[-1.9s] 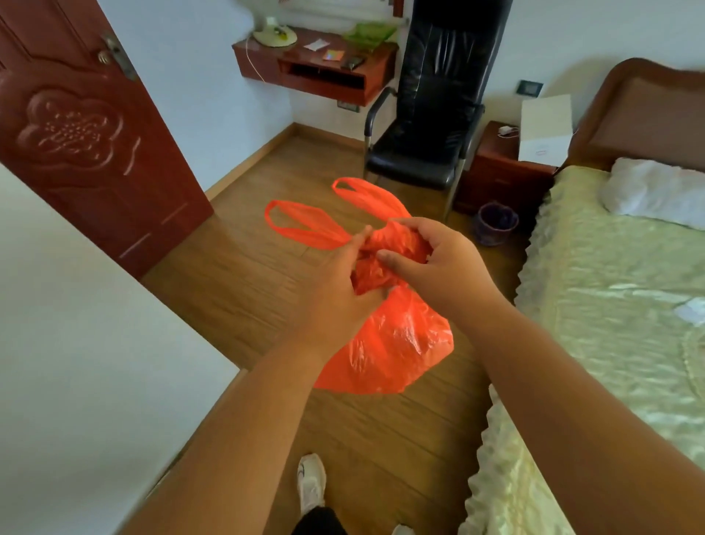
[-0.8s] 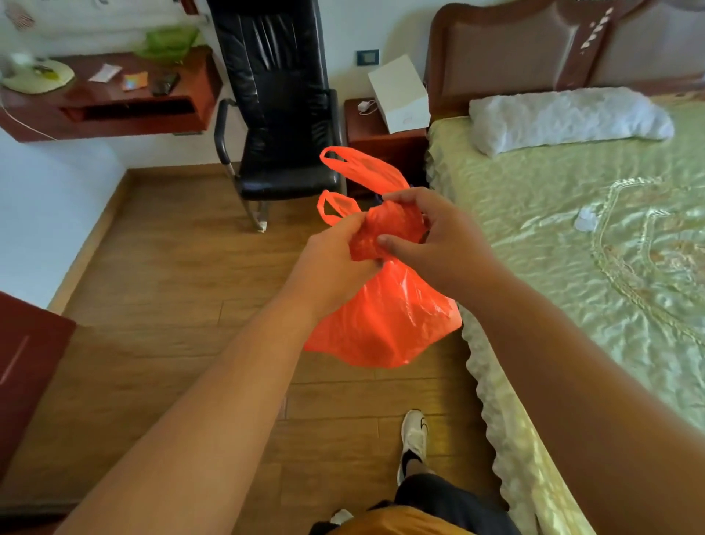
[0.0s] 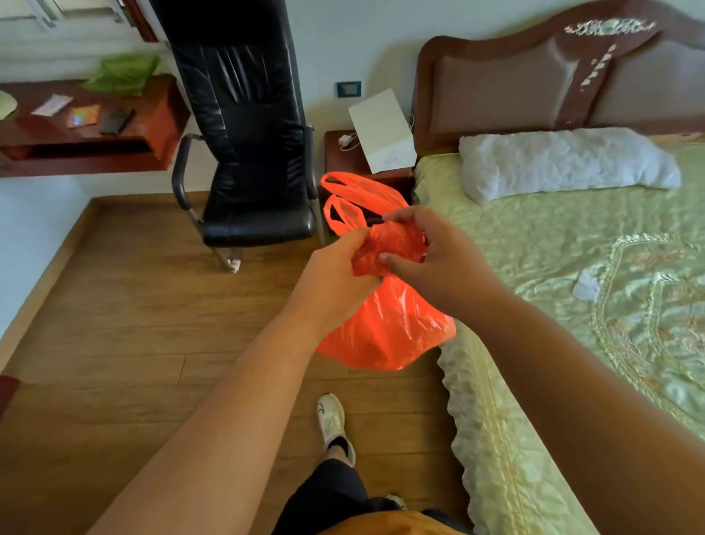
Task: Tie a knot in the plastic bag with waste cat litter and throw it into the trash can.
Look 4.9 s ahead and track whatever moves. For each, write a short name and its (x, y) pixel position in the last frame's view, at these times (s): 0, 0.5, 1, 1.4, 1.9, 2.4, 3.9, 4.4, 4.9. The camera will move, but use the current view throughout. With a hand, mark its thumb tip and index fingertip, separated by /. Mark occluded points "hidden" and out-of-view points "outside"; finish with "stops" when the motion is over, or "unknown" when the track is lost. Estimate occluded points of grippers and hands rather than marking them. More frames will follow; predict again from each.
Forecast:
red plastic bag of waste litter: (388, 303) (369, 171) (398, 119) (414, 76) (409, 94) (387, 115) (388, 208) (379, 216) (382, 216)
left hand: (381, 270)/(381, 236) (376, 167)/(383, 144) (399, 113)/(401, 92) (420, 85)/(407, 62) (407, 91)/(396, 82) (384, 117)/(384, 119) (384, 209)/(381, 207) (370, 217)/(367, 216) (381, 219)/(381, 214)
right hand: (382, 258)/(384, 219) (376, 154)/(381, 126) (401, 98)/(405, 78) (415, 68)/(415, 49) (409, 73)/(409, 56) (389, 104)/(388, 91) (390, 199)/(389, 191) (384, 207)/(380, 204) (386, 212)/(383, 207)

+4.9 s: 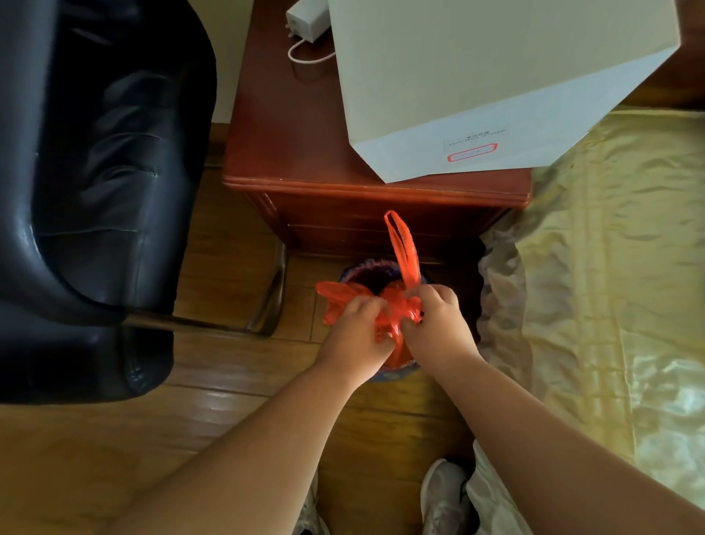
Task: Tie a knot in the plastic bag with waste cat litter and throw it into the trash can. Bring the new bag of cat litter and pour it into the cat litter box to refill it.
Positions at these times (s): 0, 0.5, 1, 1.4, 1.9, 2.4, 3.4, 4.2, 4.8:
red plastic bag of waste litter: (394, 318) (388, 312) (385, 317) (399, 335) (341, 384) (341, 384) (341, 384) hidden hidden
left hand: (391, 334)/(394, 310) (394, 334)/(396, 312) (386, 340)/(391, 317) (404, 326)/(406, 300) unknown
right hand: (410, 316)/(404, 289) (393, 334)/(393, 305) (394, 337)/(397, 317) (412, 324)/(413, 287) unknown

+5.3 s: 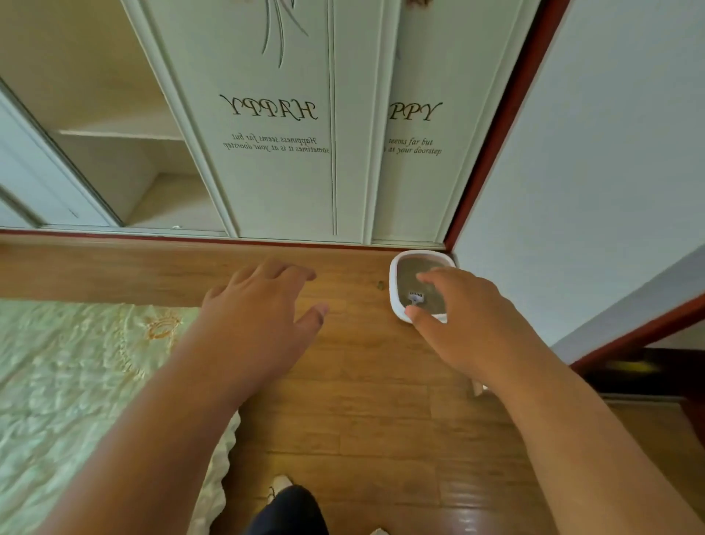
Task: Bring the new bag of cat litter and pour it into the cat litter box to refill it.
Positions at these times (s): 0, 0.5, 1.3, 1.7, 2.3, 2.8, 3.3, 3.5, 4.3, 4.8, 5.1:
left hand: (329, 298)/(318, 267) (264, 190)/(261, 174) (215, 104)/(201, 98) (179, 103)/(157, 107) (88, 79)/(68, 81) (20, 52)/outside outside outside outside outside outside
right hand: (405, 304)/(414, 268) (324, 198)/(336, 178) (251, 107)/(250, 96) (215, 100)/(205, 94) (116, 73)/(107, 67) (45, 55)/(31, 50) outside outside outside outside outside

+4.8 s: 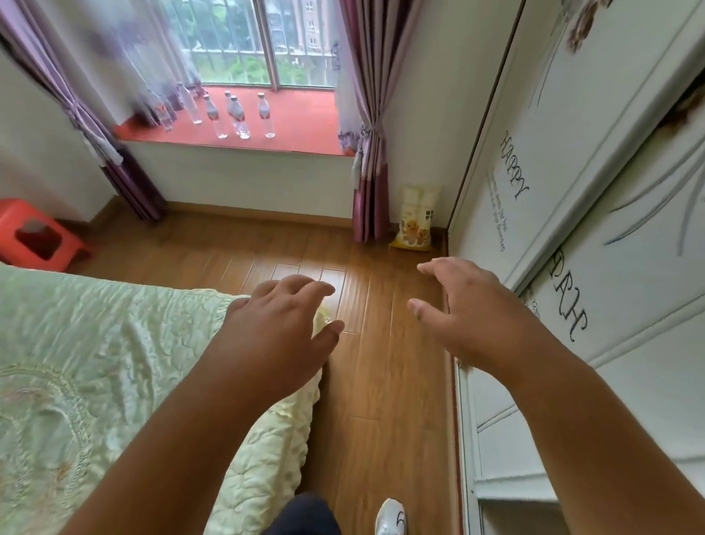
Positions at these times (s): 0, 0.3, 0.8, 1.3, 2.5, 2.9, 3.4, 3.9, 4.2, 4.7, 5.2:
left hand: (344, 314)/(335, 276) (354, 242)/(346, 219) (337, 150)/(337, 137) (330, 127)/(330, 118) (400, 66)/(400, 64) (404, 76)/(406, 75) (415, 110)/(414, 112) (414, 156)/(414, 157) (417, 180)/(412, 177) (407, 196)/(407, 195) (405, 204)/(408, 203)
right hand: (412, 296)/(419, 258) (413, 247)/(419, 220) (383, 163)/(394, 148) (369, 130)/(378, 119) (419, 73)/(428, 68) (423, 77)/(434, 75) (433, 117)/(441, 116) (428, 162)/(433, 163) (421, 178)/(426, 177) (417, 199)/(421, 198) (419, 203)/(420, 207)

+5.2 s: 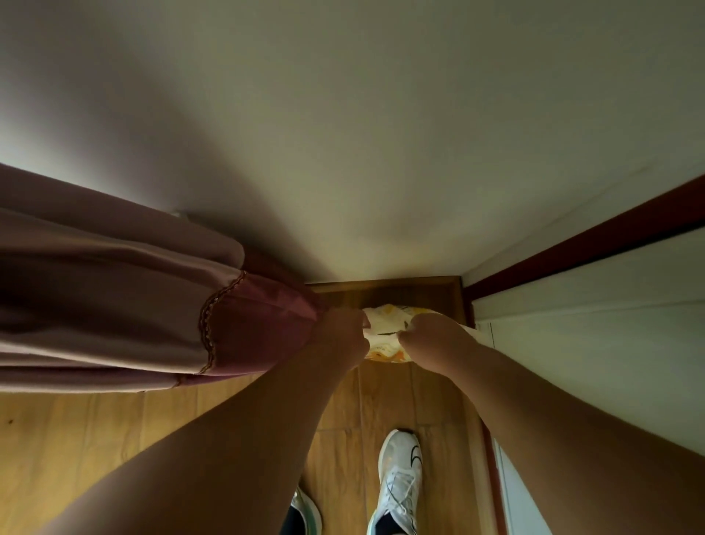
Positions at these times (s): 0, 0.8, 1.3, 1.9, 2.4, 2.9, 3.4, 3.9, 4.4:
yellow and cream cat litter bag: (388, 334) outside hidden hidden hidden hidden hidden hidden hidden

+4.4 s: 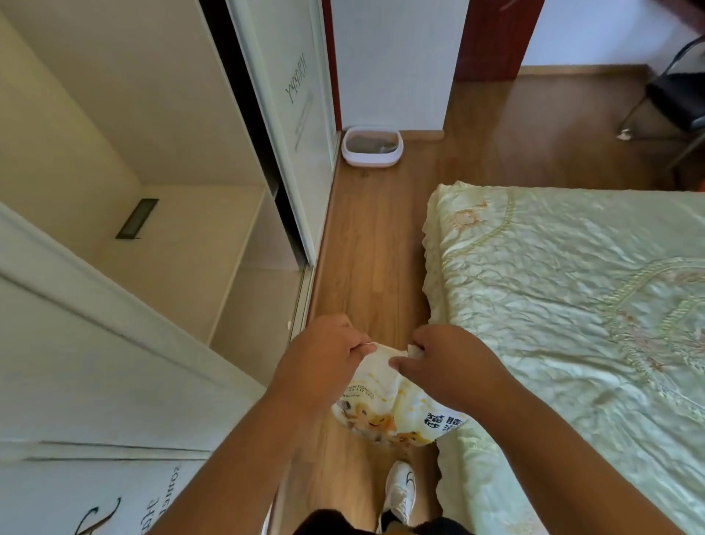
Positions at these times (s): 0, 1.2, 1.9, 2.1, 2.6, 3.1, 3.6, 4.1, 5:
yellow and cream cat litter bag: (391, 398) (377, 163) (383, 97) (389, 79) (394, 53) (390, 41) (392, 31) (385, 42) (385, 107)
left hand: (373, 336)/(376, 335) (374, 129)/(373, 139) (374, 74)/(372, 83) (379, 59)/(376, 70) (388, 35)/(388, 43) (389, 26)/(389, 31) (385, 23)/(385, 27) (380, 36)/(381, 41) (381, 105)/(380, 109)
right hand: (392, 355)/(424, 364) (385, 141)/(405, 141) (385, 80)/(399, 76) (390, 63)/(404, 60) (397, 38)/(407, 36) (394, 32)/(404, 32) (393, 22)/(402, 17) (388, 36)/(393, 32) (386, 105)/(389, 108)

